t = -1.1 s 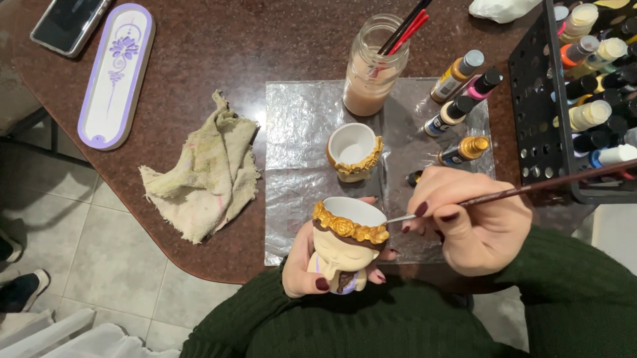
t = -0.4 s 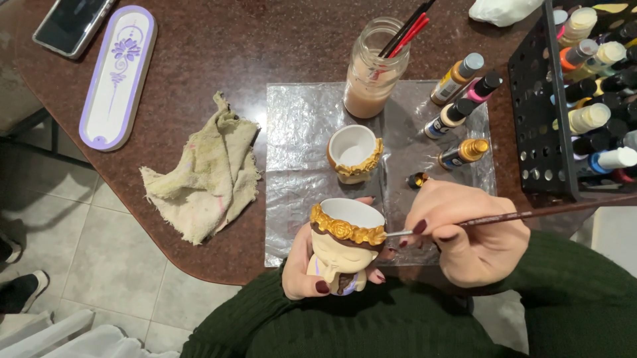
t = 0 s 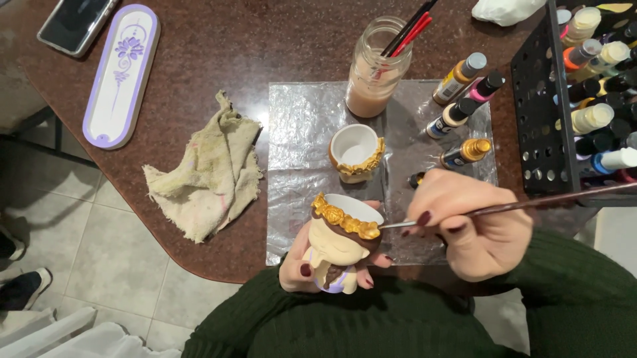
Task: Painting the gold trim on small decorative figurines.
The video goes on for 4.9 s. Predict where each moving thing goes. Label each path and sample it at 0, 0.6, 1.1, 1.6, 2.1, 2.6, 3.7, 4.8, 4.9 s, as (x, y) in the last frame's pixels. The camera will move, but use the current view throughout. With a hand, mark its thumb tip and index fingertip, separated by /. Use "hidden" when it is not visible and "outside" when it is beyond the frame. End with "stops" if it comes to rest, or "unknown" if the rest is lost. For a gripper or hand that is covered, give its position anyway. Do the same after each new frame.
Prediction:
ceramic figurine pot with gold flower crown and lilac clothes: (343, 243) (342, 243) (342, 244) (343, 245) (356, 258) (364, 261) (376, 255) stops
long dark brown paintbrush: (508, 207) (505, 189) (503, 192) (504, 193) (602, 117) (594, 117) (550, 284) stops
left hand: (308, 265)/(369, 206) (309, 269)/(370, 207) (305, 270)/(370, 207) (307, 270)/(368, 208) (322, 281)/(384, 223) (333, 279)/(391, 226) (352, 285)/(398, 217) stops
right hand: (468, 220)/(448, 209) (442, 213)/(425, 205) (444, 215)/(427, 210) (439, 216)/(424, 210) (561, 110)/(549, 127) (532, 131)/(530, 134) (493, 284)/(482, 261) (493, 286)/(481, 266) (489, 289)/(479, 266)

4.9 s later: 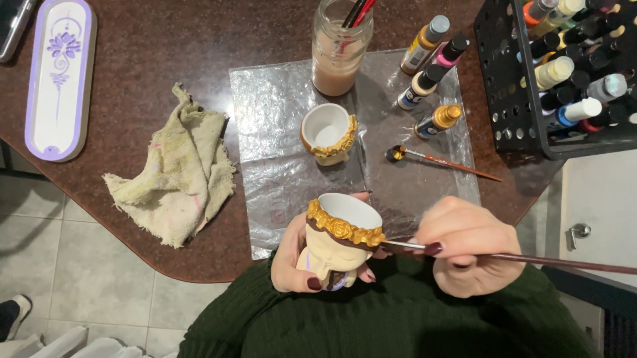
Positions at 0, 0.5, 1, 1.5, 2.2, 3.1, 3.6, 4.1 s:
long dark brown paintbrush: (510, 257) (511, 255) (513, 261) (501, 301) (508, 281) stops
left hand: (316, 279)/(362, 196) (316, 279)/(363, 197) (317, 281)/(364, 196) (330, 294)/(354, 193) stops
right hand: (452, 265)/(442, 240) (448, 261)/(442, 237) (467, 266)/(459, 241) (437, 290)/(439, 266) (453, 282)/(439, 257) (458, 286)/(441, 258) (455, 286)/(437, 258) (453, 285)/(434, 262)

